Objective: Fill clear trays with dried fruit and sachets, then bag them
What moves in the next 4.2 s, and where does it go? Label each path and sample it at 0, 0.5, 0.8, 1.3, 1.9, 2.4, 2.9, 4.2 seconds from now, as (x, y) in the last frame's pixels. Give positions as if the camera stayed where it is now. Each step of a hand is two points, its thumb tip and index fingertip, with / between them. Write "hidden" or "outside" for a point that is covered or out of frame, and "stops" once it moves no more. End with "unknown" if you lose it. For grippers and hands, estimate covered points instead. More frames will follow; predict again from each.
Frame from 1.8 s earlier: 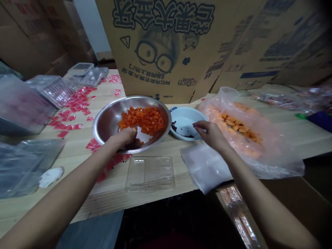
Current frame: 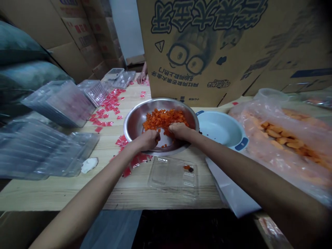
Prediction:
orange dried fruit bits: hidden (186, 127) (200, 159) (196, 177) (187, 183) stops
left hand: (155, 142)/(159, 142) (190, 178)/(194, 181) (184, 170)/(187, 173) (170, 149)/(172, 148) (178, 140)/(175, 136) (168, 139)/(172, 138) (183, 160)/(185, 159) (128, 170)/(125, 167)
right hand: (174, 132)/(170, 132) (184, 129)/(182, 126) (201, 165)/(197, 157) (196, 178)/(190, 172) (192, 191)/(187, 186) (202, 175)/(196, 171) unknown

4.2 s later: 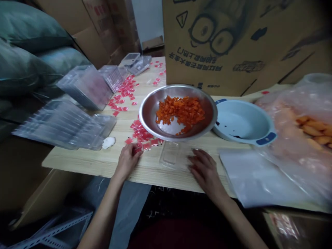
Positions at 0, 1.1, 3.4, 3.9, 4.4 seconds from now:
pale orange mango-shaped pieces: hidden hidden outside (223, 161) (164, 155)
left hand: (141, 151)/(139, 148) (147, 145)/(146, 142) (179, 154)/(177, 148) (228, 165)/(223, 158) (163, 161)/(167, 158)
right hand: (193, 168)/(189, 160) (195, 180)/(189, 169) outside (231, 160)/(222, 144) (200, 164)/(194, 159)

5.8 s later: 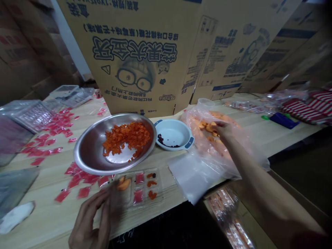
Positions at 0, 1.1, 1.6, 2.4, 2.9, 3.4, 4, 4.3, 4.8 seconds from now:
clear compartment tray: (138, 189) (138, 189) (138, 189) (138, 189) (138, 189) (138, 182) (140, 196) (136, 196) (145, 199)
clear plastic tray lid: hidden hidden outside outside (134, 216) (136, 182) (139, 196) (135, 196) (144, 199)
red sachet: (139, 178) (139, 178) (139, 178) (139, 178) (139, 178) (137, 174) (139, 185) (134, 185) (141, 188)
red sachet: (138, 197) (138, 197) (138, 197) (138, 197) (138, 197) (139, 189) (145, 203) (142, 201) (151, 203)
pale orange mango-shaped pieces: (123, 183) (123, 183) (123, 183) (123, 183) (123, 183) (123, 181) (124, 199) (121, 202) (129, 207)
pale orange mango-shaped piece: hidden (119, 201) (119, 201) (119, 201) (119, 201) (124, 191) (128, 214) (126, 215) (137, 219)
dark dried berry: (154, 175) (154, 175) (154, 175) (154, 175) (154, 175) (151, 169) (153, 175) (146, 172) (152, 172)
orange dried fruit bits: (151, 183) (151, 183) (151, 183) (151, 183) (151, 183) (151, 177) (153, 184) (148, 181) (156, 182)
orange dried fruit bits: (153, 195) (153, 195) (153, 195) (153, 195) (153, 195) (153, 186) (158, 194) (154, 189) (163, 190)
left hand: (110, 203)/(112, 194) (85, 200)/(89, 199) outside outside (109, 232)/(107, 222) (114, 184)/(114, 185) (124, 206)/(121, 200) (123, 211)/(120, 201) (132, 214)/(128, 205)

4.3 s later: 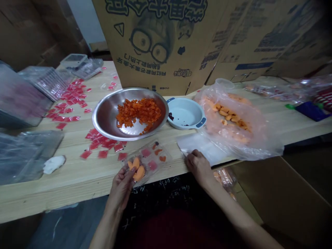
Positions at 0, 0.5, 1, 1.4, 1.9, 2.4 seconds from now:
clear compartment tray: (147, 161) (154, 164) (176, 174) (177, 173) (183, 153) (175, 164)
clear plastic tray lid: (147, 160) (154, 164) (176, 173) (177, 172) (183, 152) (175, 163)
clear plastic packaging bag: (200, 149) (195, 151) (189, 155) (188, 162) (187, 150) (176, 163)
red sachet: (146, 152) (152, 156) (175, 163) (177, 161) (182, 149) (174, 153)
red sachet: (153, 166) (160, 169) (185, 176) (186, 175) (191, 159) (183, 164)
pale orange mango-shaped pieces: (134, 164) (141, 168) (165, 176) (167, 174) (174, 161) (168, 168)
pale orange mango-shaped piece: (139, 174) (148, 178) (173, 187) (175, 185) (175, 178) (176, 172)
dark dried berry: (157, 143) (162, 144) (184, 151) (187, 152) (191, 140) (181, 143)
orange dried fruit bits: (158, 151) (165, 153) (186, 159) (189, 153) (193, 147) (184, 150)
orange dried fruit bits: (162, 158) (170, 160) (192, 167) (195, 161) (199, 153) (190, 155)
left hand: (138, 169)/(134, 163) (145, 173)/(141, 167) (170, 179)/(164, 171) (173, 177)/(168, 169) (180, 165)/(176, 161) (168, 181)/(170, 177)
right hand: (189, 159)/(188, 164) (190, 153)/(193, 158) (193, 154)/(195, 157) (192, 155)/(193, 159) (180, 169)/(181, 172) (165, 197)/(164, 192)

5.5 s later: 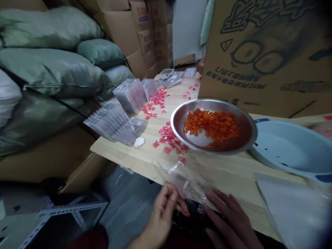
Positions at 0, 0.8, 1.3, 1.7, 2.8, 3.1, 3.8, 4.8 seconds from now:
clear compartment tray: (186, 181) (215, 181) stops
dark dried berry: hidden hidden hidden (269, 136) (237, 183) stops
left hand: (175, 188)/(179, 196) (177, 150)/(182, 143) (206, 125)/(207, 127) (210, 130)/(214, 132) (215, 144)/(215, 142) (208, 143)/(211, 141) (207, 141)/(208, 141) (240, 191)/(243, 195)

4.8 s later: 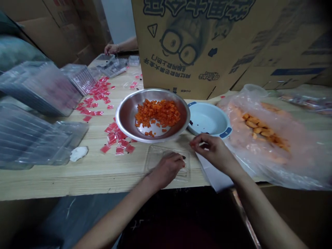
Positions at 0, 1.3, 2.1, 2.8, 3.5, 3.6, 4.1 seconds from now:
red sachet: hidden (166, 155) (168, 158) (171, 160) stops
red sachet: hidden hidden hidden (118, 150) (174, 175) (174, 175) (170, 171)
orange dried fruit bits: (193, 145) hidden hidden hidden hidden hidden (184, 173)
left hand: (185, 166)/(187, 168) (165, 153)/(170, 153) (166, 154)/(169, 155) (120, 152)/(119, 150) (170, 173)/(172, 170) (171, 175)/(172, 171) (161, 169)/(163, 162)
right hand: (194, 146)/(193, 146) (177, 184)/(168, 181) (177, 179)/(169, 175) (176, 177)/(169, 165) (187, 187)/(180, 176) (187, 187)/(180, 176) unknown

